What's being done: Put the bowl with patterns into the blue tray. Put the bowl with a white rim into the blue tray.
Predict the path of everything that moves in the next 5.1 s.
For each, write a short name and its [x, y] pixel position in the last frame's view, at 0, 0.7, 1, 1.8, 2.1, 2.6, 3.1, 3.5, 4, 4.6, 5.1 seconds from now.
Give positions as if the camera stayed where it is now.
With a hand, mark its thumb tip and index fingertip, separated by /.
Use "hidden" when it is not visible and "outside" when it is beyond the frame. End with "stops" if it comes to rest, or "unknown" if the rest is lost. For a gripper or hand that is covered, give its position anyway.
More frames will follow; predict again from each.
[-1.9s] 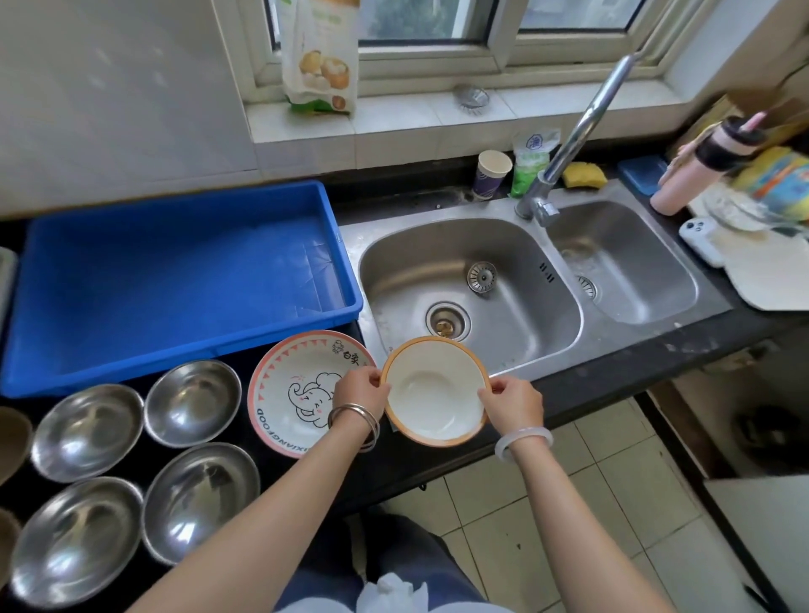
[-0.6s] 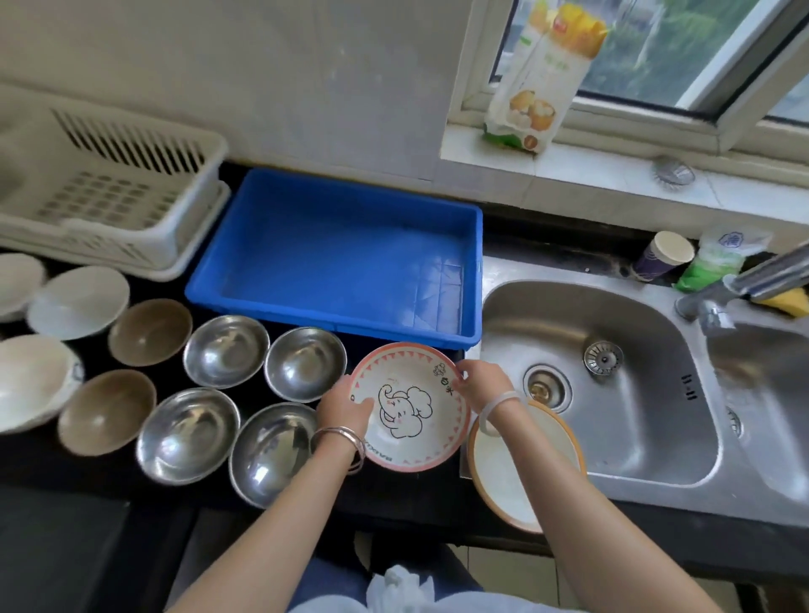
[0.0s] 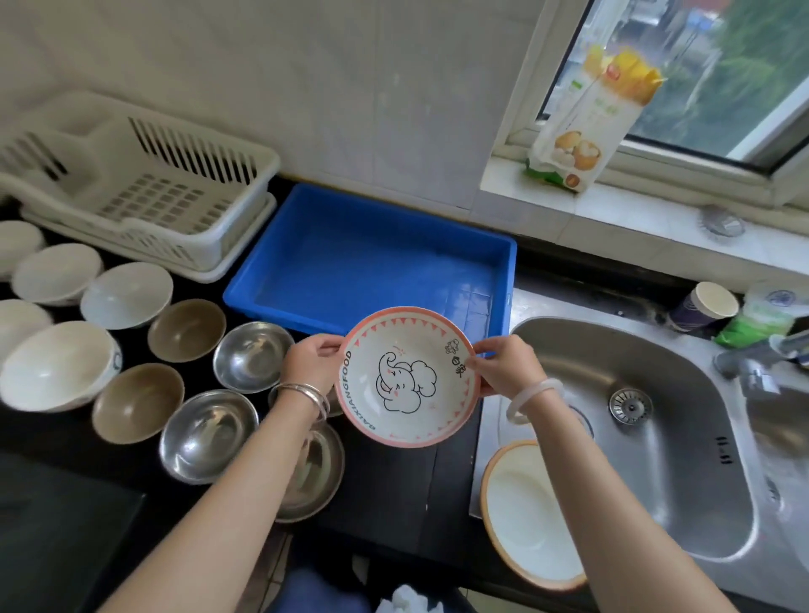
elephant-patterned bowl with pink rim: [408, 377] [335, 260] [325, 258] [314, 232] [312, 223] [313, 235] stops
white bowl with orange rim: [536, 516] [536, 516] [536, 516] [536, 516] [536, 516] [536, 516] [536, 516] [535, 508] [487, 409] [342, 244] [325, 223]
left hand: [356, 348]/[351, 343] [289, 265]/[297, 258] [284, 263]/[293, 256] [294, 263]/[300, 259] [293, 254]/[300, 251] [300, 262]/[311, 259] [441, 390]/[447, 381] [498, 482]/[501, 460] [446, 373]/[444, 377] [296, 241]/[299, 238] [281, 223]/[288, 220]
right hand: [470, 362]/[461, 357] [389, 282]/[385, 276] [377, 279]/[377, 276] [357, 262]/[364, 265] [356, 255]/[364, 256] [361, 257]/[365, 257] [494, 385]/[489, 379] [587, 512]/[587, 499] [541, 419]/[537, 414] [391, 246]/[387, 243] [366, 224]/[367, 222]

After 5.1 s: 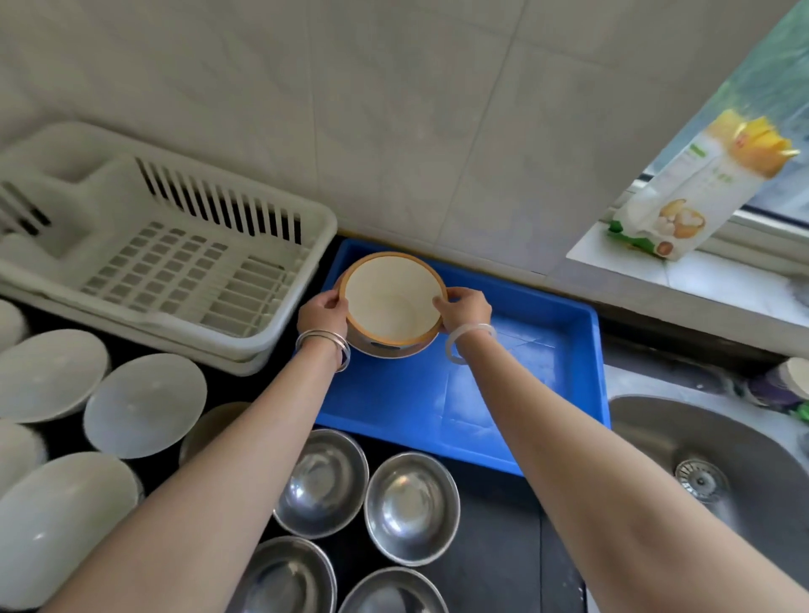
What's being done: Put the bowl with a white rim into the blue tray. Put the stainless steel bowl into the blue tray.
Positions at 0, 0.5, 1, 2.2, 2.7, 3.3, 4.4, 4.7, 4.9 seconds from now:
small stainless steel bowl: [412, 508] [412, 508] [412, 508] [448, 514] [450, 561] [433, 555] [490, 362] [488, 342] [488, 327]
stainless steel bowl: [393, 594] [393, 594] [393, 594] [411, 611] [415, 576] [431, 591] [489, 388] [487, 368] [485, 354]
left hand: [340, 300]/[345, 292] [339, 307]/[337, 293] [350, 331]/[344, 318] [385, 557]/[379, 546] [382, 545]/[379, 526] [385, 551]/[384, 529] [455, 361]/[452, 353] [459, 354]/[457, 351] [462, 344]/[460, 343]
right hand: [440, 299]/[437, 293] [434, 300]/[429, 298] [454, 319]/[447, 313] [490, 516]/[479, 512] [489, 541]/[488, 543] [470, 544]/[469, 530] [519, 370]/[516, 368] [516, 358]/[512, 357] [511, 345]/[509, 344]

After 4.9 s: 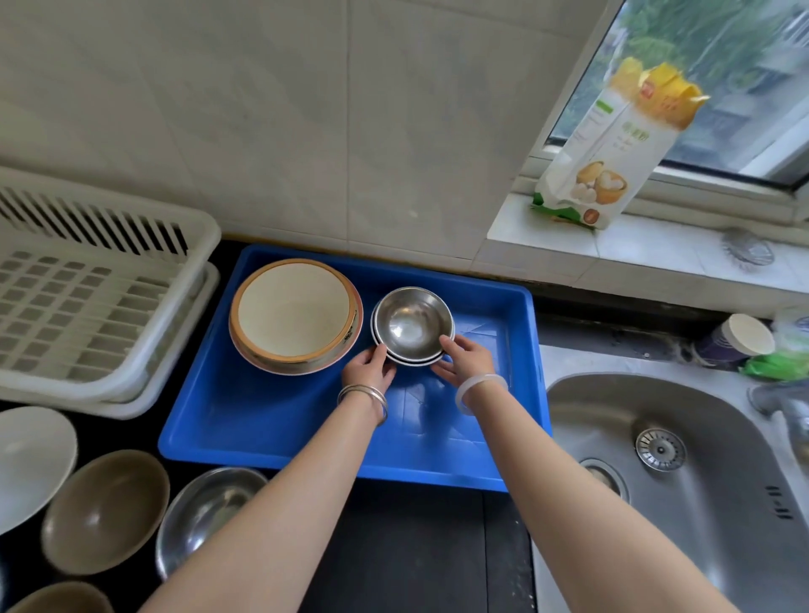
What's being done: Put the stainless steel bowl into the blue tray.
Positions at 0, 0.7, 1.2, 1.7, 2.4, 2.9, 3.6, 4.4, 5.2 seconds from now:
small stainless steel bowl: [413, 324] [405, 338] stops
small stainless steel bowl: [205, 516] [205, 516] [205, 516] [224, 526] outside outside [364, 391] [411, 305] [409, 308]
stainless steel bowl: outside outside outside outside outside outside [370, 422] [414, 334] [411, 341]
left hand: [385, 346]/[387, 344] [378, 342]/[372, 342] [270, 487]/[266, 464] outside outside outside [315, 395]/[316, 386] [382, 322]/[378, 306] [375, 348]/[360, 325]
right hand: [440, 340]/[442, 338] [440, 328]/[436, 329] [369, 438]/[357, 445] [266, 527]/[271, 501] outside [256, 608]/[261, 575] [409, 386]/[404, 381] [449, 308]/[436, 307] [453, 315]/[453, 308]

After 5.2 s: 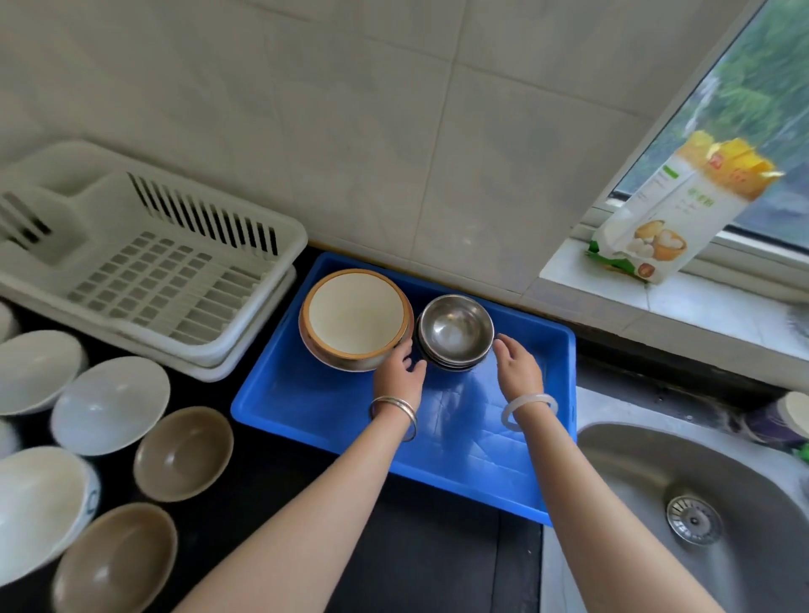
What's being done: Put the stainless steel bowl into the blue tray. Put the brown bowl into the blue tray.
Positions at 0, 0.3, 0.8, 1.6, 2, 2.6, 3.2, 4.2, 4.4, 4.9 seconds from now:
small brown bowl: [183, 454] [183, 454] [185, 453] [113, 555] [132, 558] [272, 445] [515, 401] [521, 355] stops
brown bowl: [115, 560] [115, 560] [115, 560] [117, 592] [143, 574] [280, 463] [511, 416] [517, 369] stops
left hand: [421, 360]/[410, 337] [319, 436]/[316, 411] outside outside/[76, 592] [83, 600]/[94, 577] [219, 457]/[226, 453] [484, 406]/[485, 398] [501, 370]/[501, 369] [503, 371]/[501, 367] [441, 386]/[452, 394]
right hand: [496, 342]/[497, 335] [398, 400]/[385, 399] [219, 455]/[243, 433] [171, 513]/[164, 516] [170, 523]/[178, 502] [317, 436]/[314, 425] [539, 428]/[536, 420] [534, 380]/[530, 375] [539, 378]/[532, 376] [504, 403]/[490, 400]

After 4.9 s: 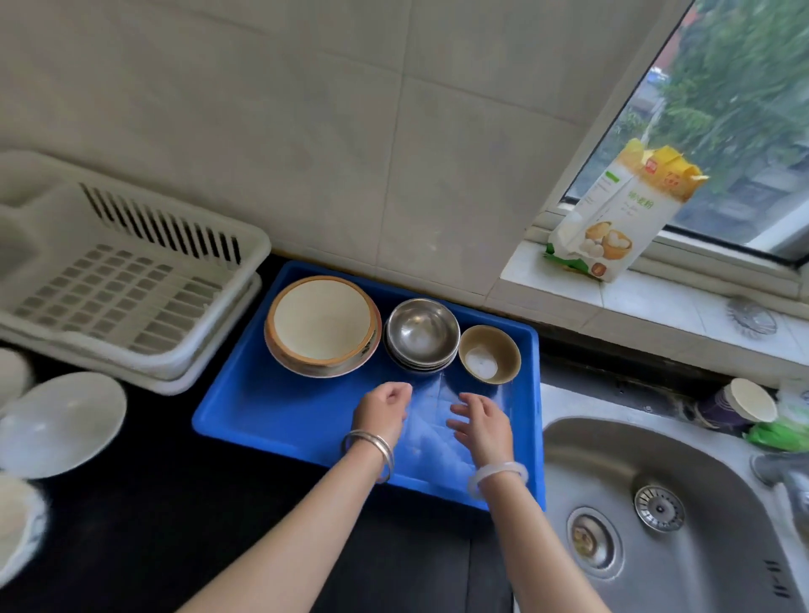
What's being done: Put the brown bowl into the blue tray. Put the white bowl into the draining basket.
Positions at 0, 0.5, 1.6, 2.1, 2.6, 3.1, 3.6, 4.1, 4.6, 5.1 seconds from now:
white bowl: [58, 423] [58, 423] outside outside outside outside outside [91, 241] [88, 238] [80, 238]
white bowl with dark markings outside: [19, 527] [19, 527] [12, 542] outside [24, 555] outside [55, 282] [120, 275] [111, 273] [103, 271]
left hand: [407, 387]/[419, 394] [34, 563]/outside outside outside outside outside outside [52, 263]/[68, 263] [51, 260]/[63, 256] [10, 255]/[12, 251]
right hand: [470, 401]/[456, 399] [171, 446]/[159, 456] [15, 477]/outside outside [11, 520]/[44, 482] outside [65, 247]/[69, 245] [132, 248]/[134, 248] [124, 236]/[133, 246] [98, 233]/[114, 230]

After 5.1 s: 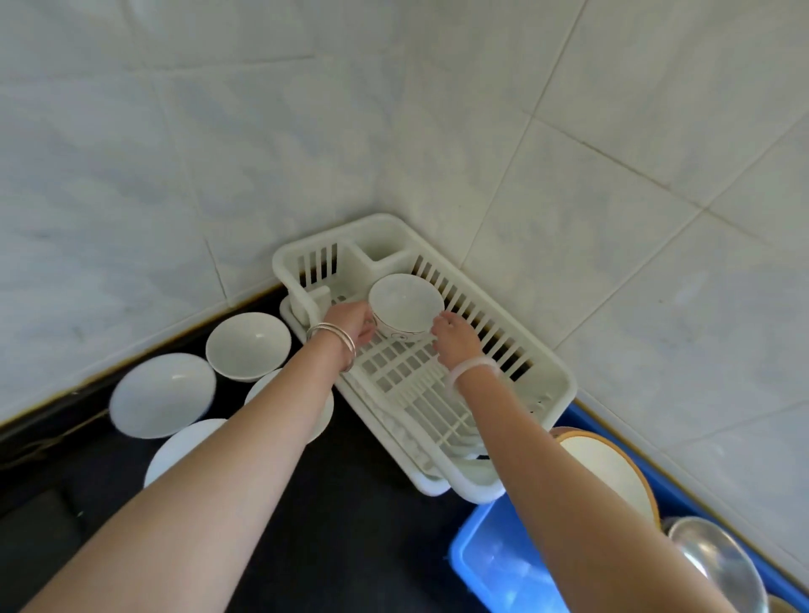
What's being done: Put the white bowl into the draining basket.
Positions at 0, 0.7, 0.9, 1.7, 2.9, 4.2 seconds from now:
small white bowl: [289, 404] [289, 404] [286, 409] [204, 448] [233, 422] [480, 369]
white bowl: [181, 449] [181, 449] [181, 449] [191, 499] [236, 468] [474, 403]
left hand: [372, 310]/[377, 309] [180, 501]/[143, 468] [175, 514]/[146, 482] [141, 499]/[168, 485] [195, 443]/[182, 417] [453, 381]/[450, 366]
right hand: [438, 318]/[439, 311] [323, 433]/[324, 443] [310, 429]/[318, 422] [262, 436]/[254, 442] [284, 425]/[286, 398] [496, 362]/[501, 364]

